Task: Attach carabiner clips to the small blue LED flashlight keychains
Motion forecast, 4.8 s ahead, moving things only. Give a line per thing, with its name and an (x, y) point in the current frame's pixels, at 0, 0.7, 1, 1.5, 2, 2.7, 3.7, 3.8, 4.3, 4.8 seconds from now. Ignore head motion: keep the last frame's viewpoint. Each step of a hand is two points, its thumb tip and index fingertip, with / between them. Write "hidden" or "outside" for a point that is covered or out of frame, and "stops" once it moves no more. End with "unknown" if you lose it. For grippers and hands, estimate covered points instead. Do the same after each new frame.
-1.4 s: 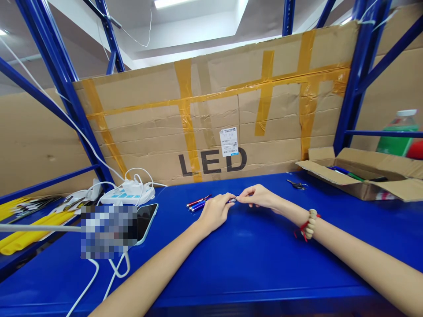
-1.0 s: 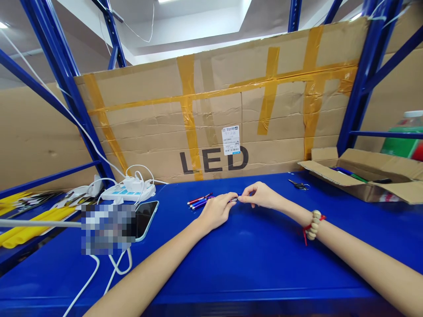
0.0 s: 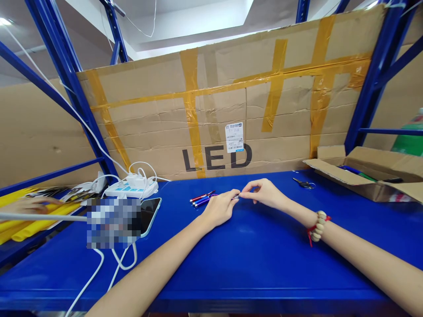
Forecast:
left hand: (236, 200)/(240, 195) (233, 194)/(237, 193) (235, 196)/(237, 196) (235, 196)/(237, 196) (236, 197)/(237, 197) (236, 200)/(237, 197) (238, 202)/(239, 203) (239, 203)/(240, 202) (239, 205)/(237, 209) (238, 205)/(238, 207)
right hand: (239, 195)/(242, 196) (241, 191)/(239, 191) (241, 192)/(238, 193) (241, 193)/(239, 191) (241, 193)/(239, 192) (242, 195)/(238, 195) (244, 199)/(245, 202) (243, 197)/(245, 201) (242, 202)/(249, 208) (238, 205)/(248, 210)

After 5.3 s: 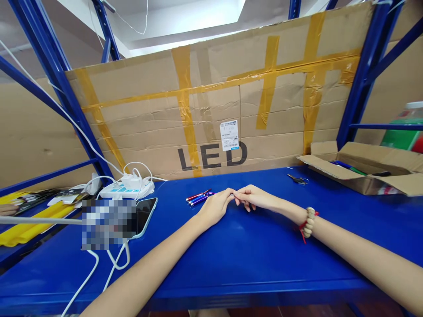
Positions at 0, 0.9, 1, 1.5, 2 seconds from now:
right hand: (231, 194)/(238, 204) (236, 197)/(235, 195) (237, 196)/(235, 194) (236, 198)/(236, 197) (235, 196)/(239, 198)

